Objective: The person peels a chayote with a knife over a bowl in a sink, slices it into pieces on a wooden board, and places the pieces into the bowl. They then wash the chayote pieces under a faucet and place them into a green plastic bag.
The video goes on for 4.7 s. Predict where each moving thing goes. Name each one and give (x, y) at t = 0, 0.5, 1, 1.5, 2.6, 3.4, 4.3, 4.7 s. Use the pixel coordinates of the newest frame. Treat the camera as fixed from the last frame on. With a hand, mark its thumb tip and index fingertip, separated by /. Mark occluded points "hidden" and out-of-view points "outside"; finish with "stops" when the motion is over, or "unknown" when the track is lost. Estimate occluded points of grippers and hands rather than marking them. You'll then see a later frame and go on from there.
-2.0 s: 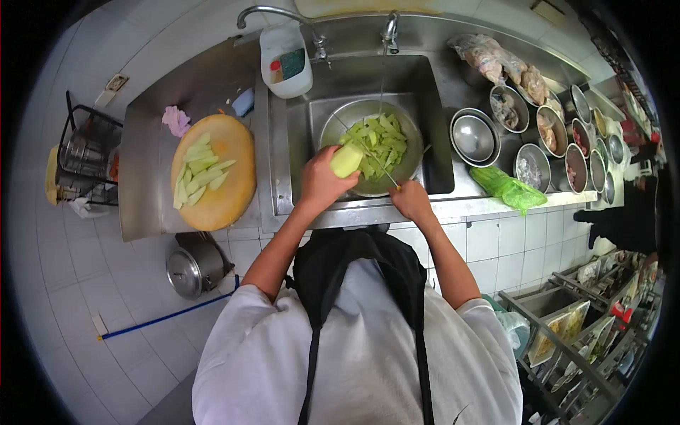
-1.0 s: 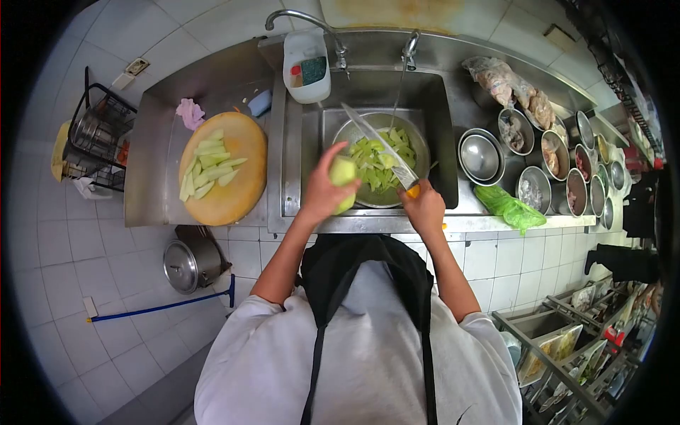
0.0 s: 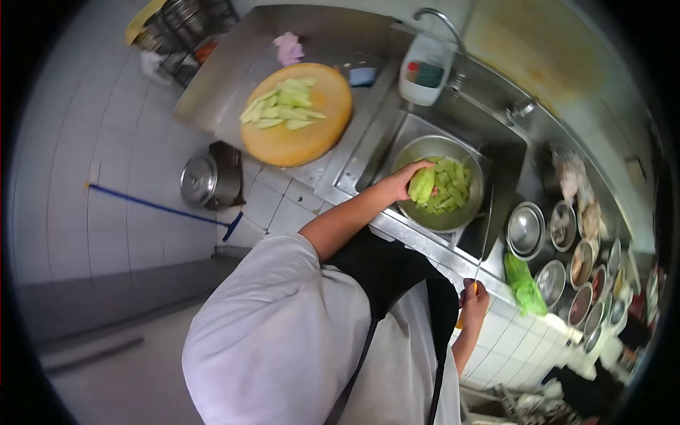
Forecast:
kitchen knife with orange handle: (483, 250) (379, 194) (316, 157) (288, 162) (286, 161) (278, 157) (293, 159) (293, 160)
peeled chayote: (422, 185) (294, 162) (288, 136) (280, 140) (283, 140) (280, 142) (287, 139) (287, 138)
left hand: (429, 163)/(433, 169) (295, 145)/(294, 143) (292, 141)/(282, 128) (281, 143)/(277, 139) (286, 140)/(278, 149) (277, 143)/(275, 145) (292, 143)/(281, 131) (291, 143)/(280, 131)
right hand: (468, 279)/(464, 284) (385, 216)/(393, 223) (316, 183)/(326, 186) (293, 181)/(302, 184) (287, 175)/(297, 179) (281, 175)/(289, 175) (293, 175)/(302, 178) (296, 177)/(302, 177)

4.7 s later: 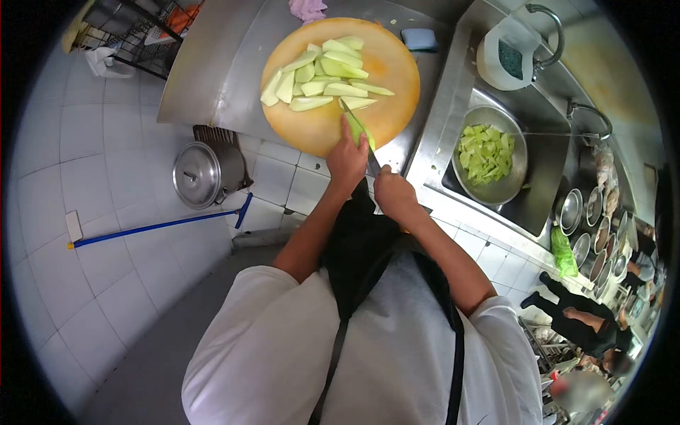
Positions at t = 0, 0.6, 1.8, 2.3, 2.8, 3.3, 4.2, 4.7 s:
kitchen knife with orange handle: (371, 157) (370, 147) (352, 149) (357, 155) (358, 157) (352, 153) (333, 150) (342, 159)
peeled chayote: (357, 129) (339, 129) (339, 132) (322, 127) (316, 132) stops
left hand: (365, 136)/(341, 117) (335, 138)/(329, 132) (335, 137)/(333, 134) (325, 138)/(311, 125) (303, 138)/(303, 127) (301, 139)/(303, 130) (300, 138)/(302, 133) (295, 144)/(302, 135)
right hand: (382, 182)/(387, 180) (387, 170)/(390, 170) (368, 180)/(371, 176) (367, 176)/(375, 178) (368, 175)/(373, 185) (359, 175)/(364, 182) (346, 178)/(347, 177) (355, 185)/(360, 186)

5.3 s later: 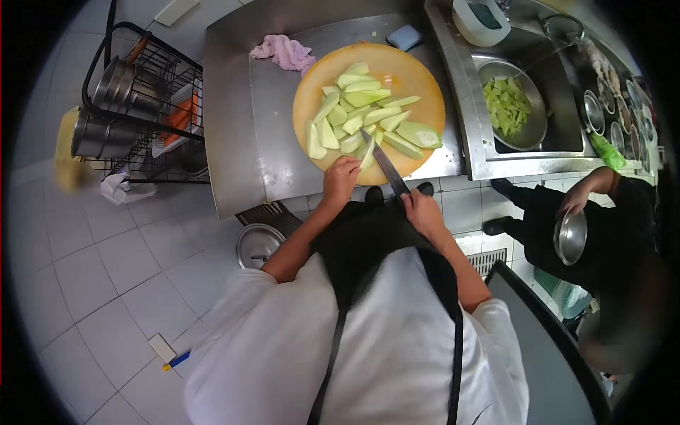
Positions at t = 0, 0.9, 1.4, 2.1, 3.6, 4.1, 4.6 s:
kitchen knife with orange handle: (390, 173) (381, 196) (380, 202) (412, 212) (388, 175) (392, 186) (398, 189)
peeled chayote: (367, 153) (368, 153) (372, 152) (372, 152) (380, 163) (370, 157) (364, 163)
left hand: (360, 169)/(359, 163) (356, 169)/(356, 169) (359, 161)/(355, 150) (411, 107)/(401, 89) (372, 155)/(369, 156) (372, 162)/(371, 154) (360, 164)/(359, 157)
right hand: (404, 195)/(412, 201) (393, 218)/(402, 223) (399, 224)/(407, 227) (426, 239)/(425, 248) (401, 218)/(405, 204) (401, 223)/(406, 210) (407, 227)/(411, 217)

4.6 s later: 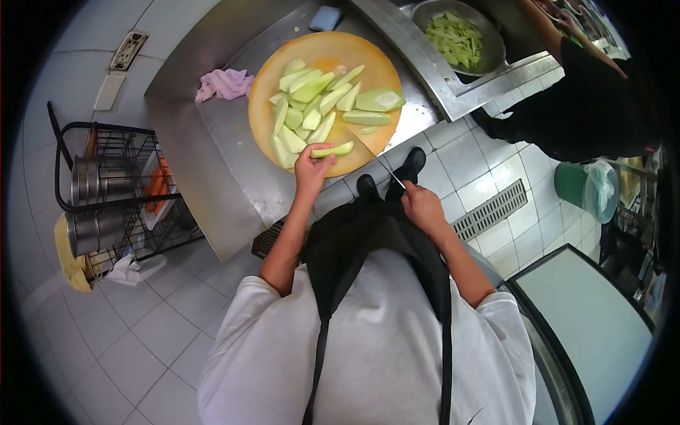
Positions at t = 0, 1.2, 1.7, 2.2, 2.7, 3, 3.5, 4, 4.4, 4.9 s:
kitchen knife with orange handle: (380, 163) (382, 169) (382, 175) (382, 171) (396, 179) (393, 171) (394, 169) (390, 168) (401, 172) (413, 188)
peeled chayote: (333, 151) (334, 137) (342, 136) (342, 131) (337, 141) (334, 147) (336, 149) hidden hidden hidden
left hand: (332, 154)/(328, 148) (338, 142)/(329, 129) (341, 139)/(332, 124) (341, 134)/(329, 118) (331, 149)/(320, 131) (328, 155)/(319, 144) (335, 160)/(327, 153) (299, 128)/(288, 118) (361, 139)/(355, 137) (370, 137)/(364, 132)
right hand: (406, 196)/(406, 184) (405, 204)/(405, 187) (403, 206)/(404, 193) (404, 205)/(409, 196) (412, 207)/(413, 196) (415, 202)/(414, 189) (413, 196)/(412, 182) (414, 199)/(418, 179) (425, 201)/(430, 178) (435, 218)/(441, 196)

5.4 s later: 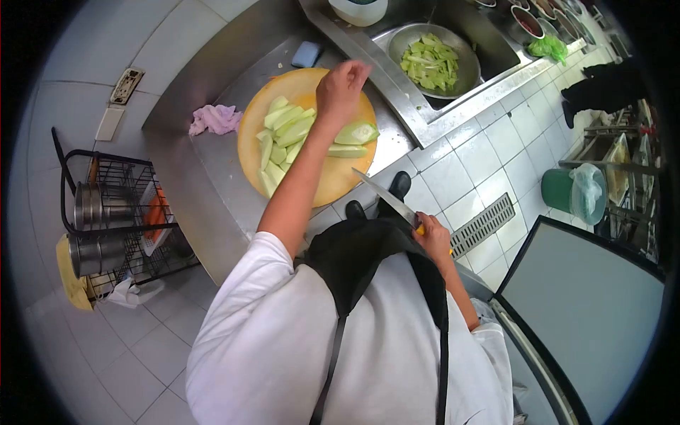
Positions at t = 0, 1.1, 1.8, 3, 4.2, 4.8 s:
kitchen knife with orange handle: (394, 203) (396, 198) (373, 197) (358, 195) (356, 201) (355, 202)
chayote wedge: (346, 151) (356, 155) (330, 163) (327, 174) stops
left hand: (365, 75)/(360, 75) (354, 168)/(348, 151) (324, 177)/(319, 169) (318, 179)/(315, 175) (315, 184)/(313, 182) (316, 183)/(313, 181)
right hand: (416, 231)/(420, 214) (404, 230)/(408, 228) (386, 220)/(392, 228) (371, 216)/(382, 224) stops

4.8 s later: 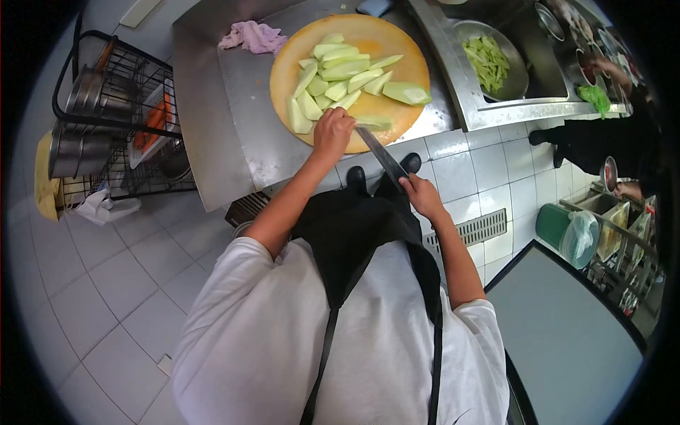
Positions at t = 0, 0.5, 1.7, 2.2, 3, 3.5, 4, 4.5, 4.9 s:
kitchen knife with orange handle: (386, 159) (385, 169) (407, 178) (414, 176) (411, 173) (426, 175) (450, 164) (427, 146) (429, 142)
chayote half: (406, 93) (406, 93) (406, 93) (406, 93) (406, 93) (406, 93) (412, 108) (390, 116) (404, 102)
chayote wedge: (371, 123) (371, 123) (373, 120) (359, 107) (315, 78) hidden hidden hidden hidden
left hand: (353, 126)/(352, 122) (351, 129)/(351, 120) (384, 103)/(379, 87) (360, 112)/(365, 112) (321, 81)/(314, 73) (367, 76)/(363, 56) (408, 112)/(421, 99) (391, 119)/(393, 105) (402, 100)/(396, 88)
right hand: (401, 179)/(410, 188) (403, 187)/(410, 196) (419, 206)/(420, 215) (422, 201)/(422, 211) (420, 202)/(420, 212) (432, 204)/(433, 215) (446, 193)/(444, 204) (432, 178)/(435, 185) (429, 176)/(433, 181)

